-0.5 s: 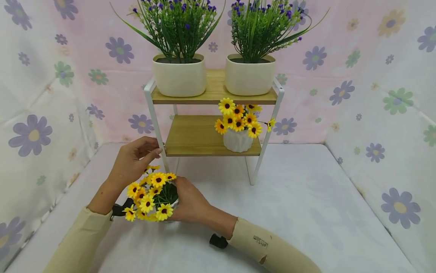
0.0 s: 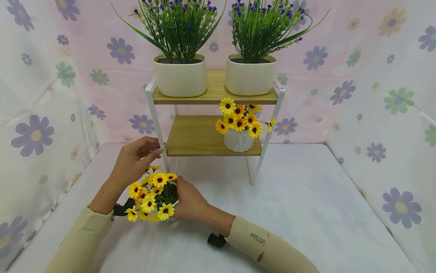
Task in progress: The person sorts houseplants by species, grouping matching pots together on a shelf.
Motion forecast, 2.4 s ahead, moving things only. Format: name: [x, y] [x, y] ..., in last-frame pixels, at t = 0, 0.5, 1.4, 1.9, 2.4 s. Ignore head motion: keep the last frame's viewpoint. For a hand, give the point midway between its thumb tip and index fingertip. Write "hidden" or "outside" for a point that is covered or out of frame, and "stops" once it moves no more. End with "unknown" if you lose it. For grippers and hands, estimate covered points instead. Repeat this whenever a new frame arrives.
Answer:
small white pot of yellow daisies: [155, 198] [159, 193] [174, 158] [179, 135] [182, 129]
right hand: [160, 196] [165, 192] [181, 158] [187, 133] [185, 126]

